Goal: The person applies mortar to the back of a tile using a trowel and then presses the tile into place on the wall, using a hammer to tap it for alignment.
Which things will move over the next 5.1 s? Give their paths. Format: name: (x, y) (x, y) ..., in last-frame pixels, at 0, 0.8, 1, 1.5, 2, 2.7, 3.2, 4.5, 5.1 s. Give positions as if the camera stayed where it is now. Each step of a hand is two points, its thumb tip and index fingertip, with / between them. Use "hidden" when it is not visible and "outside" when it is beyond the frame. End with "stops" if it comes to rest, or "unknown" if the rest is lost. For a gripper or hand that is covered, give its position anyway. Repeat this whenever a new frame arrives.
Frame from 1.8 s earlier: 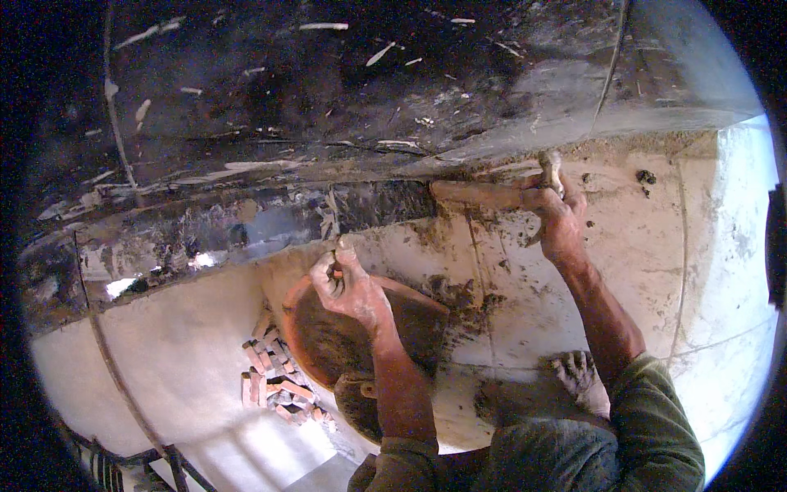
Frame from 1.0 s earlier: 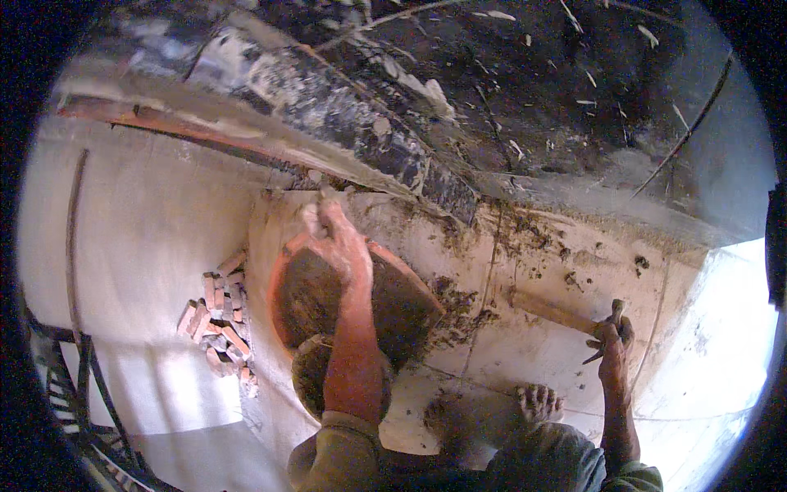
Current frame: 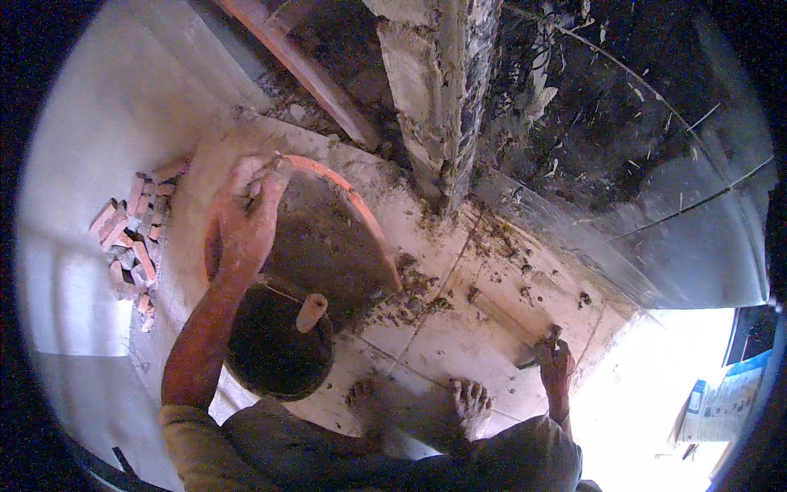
mason's trowel with wooden handle: (306, 322) (306, 322) (306, 322) (298, 327) (277, 351) (437, 266) (467, 250) (477, 218) (479, 210)
left hand: (277, 170)/(273, 160) (186, 147)/(199, 134) (132, 159)/(142, 142) (116, 312)/(121, 290) (130, 333)/(133, 311) (140, 330)/(146, 314) (159, 320)/(163, 305) (168, 327)/(175, 315) (173, 327)/(181, 315)
right hand: (540, 348)/(551, 341) (529, 335)/(541, 319) (500, 323)/(501, 300) (327, 331)/(320, 313) (336, 350)/(333, 336) (482, 308)/(496, 282) (498, 278)/(500, 261) (529, 245)/(535, 233) (546, 228)/(565, 224)

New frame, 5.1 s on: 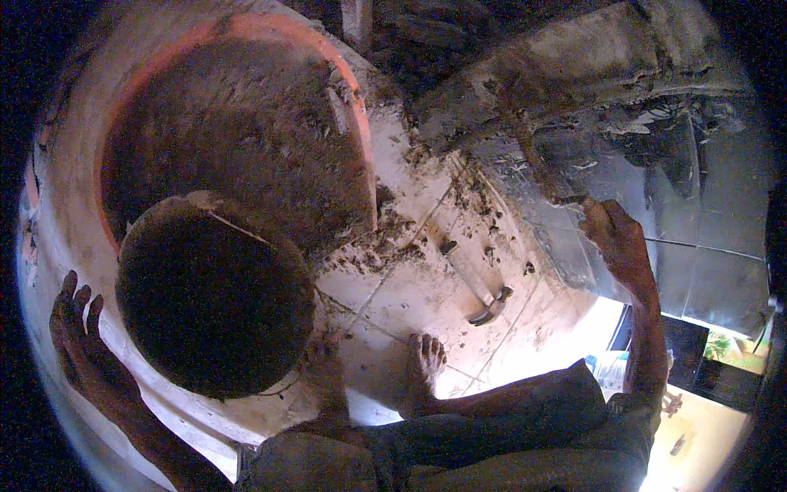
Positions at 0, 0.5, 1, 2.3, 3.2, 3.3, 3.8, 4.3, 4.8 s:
claw hammer with wooden handle: (470, 278) (470, 278) (470, 278) (470, 278) (470, 278) (470, 278) (468, 277) (469, 294) (474, 292)
mason's trowel with wooden handle: (544, 178) (571, 146) (280, 325) (247, 350) (242, 387) stops
right hand: (587, 216)/(592, 216) (610, 226)/(625, 209) (449, 306)/(455, 260) (318, 333)/(291, 309) (434, 286)/(427, 258) (469, 279)/(468, 257) (465, 297)/(474, 278) (463, 308)/(465, 293) (479, 273)/(483, 254)

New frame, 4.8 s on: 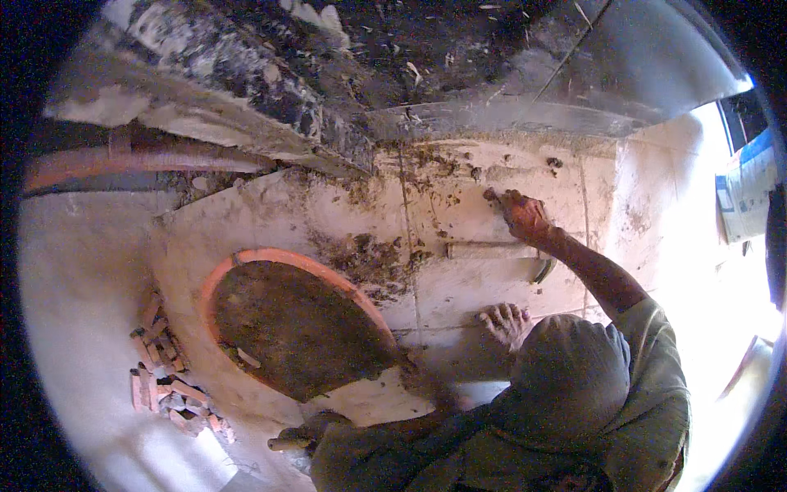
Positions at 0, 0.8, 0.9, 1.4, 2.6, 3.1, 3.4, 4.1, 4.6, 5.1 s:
left hand: (264, 437)/(256, 433) (261, 341)/(240, 315) (321, 260)/(305, 234) (394, 199)/(382, 178) (376, 173)/(381, 169) (376, 164)/(380, 159) (385, 198)/(387, 201) (360, 180)/(346, 184) stops
right hand: (510, 212)/(495, 196) (402, 174)/(401, 172) (398, 173)/(397, 176) (397, 185)/(397, 182) (409, 181)/(404, 165) (388, 175)/(387, 173) (390, 185)/(377, 172) (388, 182)/(383, 170) stops

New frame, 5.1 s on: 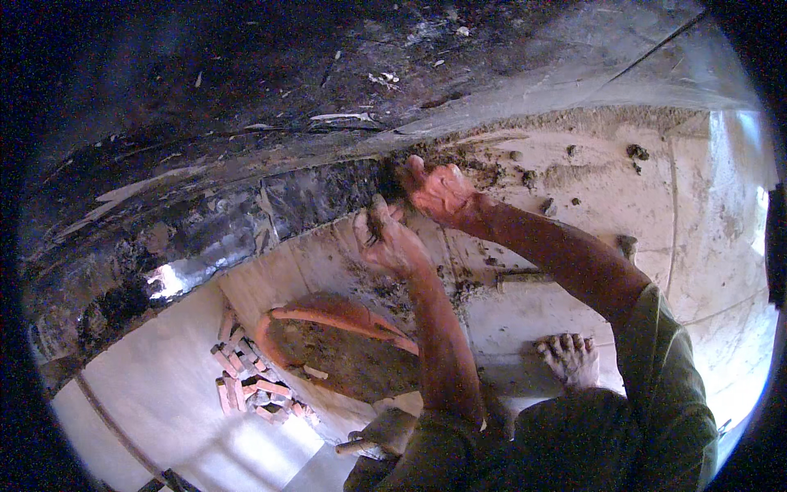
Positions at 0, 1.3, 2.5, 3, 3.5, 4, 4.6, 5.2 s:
claw hammer with wooden handle: (553, 282) (553, 282) (572, 253) (500, 168) (521, 168) (530, 184) (546, 195) (546, 195)
right hand: (420, 190)/(414, 170) (421, 182)/(422, 172) (621, 233)/(621, 230) (560, 155)/(565, 143) (583, 146)/(582, 141) (586, 147)/(587, 132) (454, 177)/(448, 165) (416, 177)/(414, 176)

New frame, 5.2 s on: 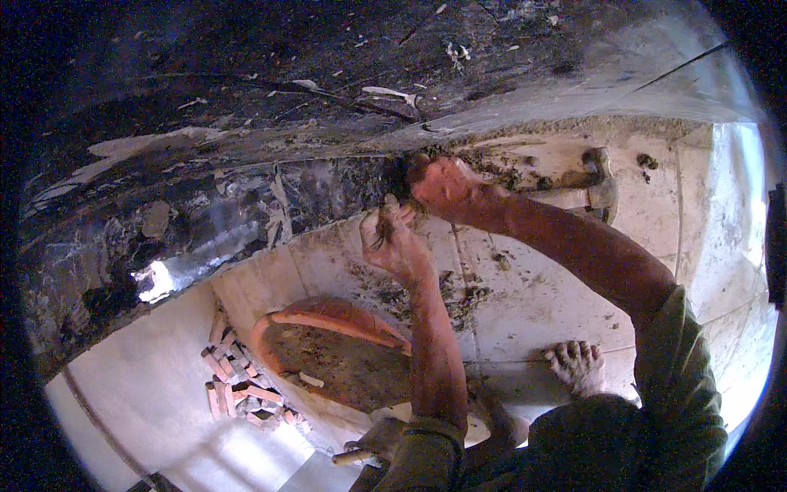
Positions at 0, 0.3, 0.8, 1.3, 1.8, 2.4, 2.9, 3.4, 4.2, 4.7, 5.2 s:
claw hammer with wooden handle: (556, 199) (556, 199) (529, 205) (536, 199) (517, 213) (508, 216) (501, 218) (518, 223) (512, 234) (524, 232) (528, 237)
left hand: (389, 201)/(389, 208) (390, 200)/(392, 206) (389, 204)/(388, 206) (387, 206)/(390, 207) (388, 203)/(391, 208) (389, 205)/(390, 209) (386, 201)/(382, 208) (391, 204)/(379, 207) (392, 200)/(385, 207) (397, 235)/(377, 242) (333, 264)/(285, 218)
right hand: (426, 179)/(425, 178) (421, 191)/(421, 186) (547, 188)/(544, 165) (601, 222)/(568, 195) (567, 273)/(565, 246) (551, 289)/(557, 252) (541, 292)/(545, 256) (548, 300)/(560, 264) (546, 312)/(552, 279) (552, 322)/(564, 288) (547, 328)/(563, 294)

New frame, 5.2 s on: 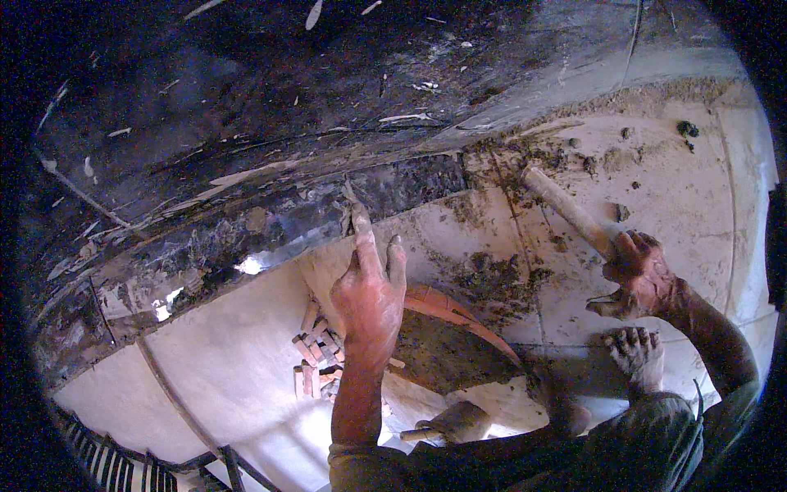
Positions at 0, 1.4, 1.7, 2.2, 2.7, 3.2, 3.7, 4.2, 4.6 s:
claw hammer with wooden handle: (580, 219) (576, 238) (584, 248) (592, 250) (604, 260) (604, 260) (604, 260) (604, 260) (592, 243)
left hand: (401, 250)/(358, 215) (447, 251)/(439, 226) (455, 226)/(453, 211) (442, 207)/(437, 194) (445, 198)/(442, 190) (442, 201)/(438, 196) stops
right hand: (601, 311)/(617, 276) (599, 317)/(610, 285) (605, 324)/(616, 295) (609, 314)/(605, 275) (536, 218)/(525, 197) (491, 177)/(493, 180) (487, 182)/(491, 180) (493, 185)/(485, 173) (615, 340)/(606, 324)

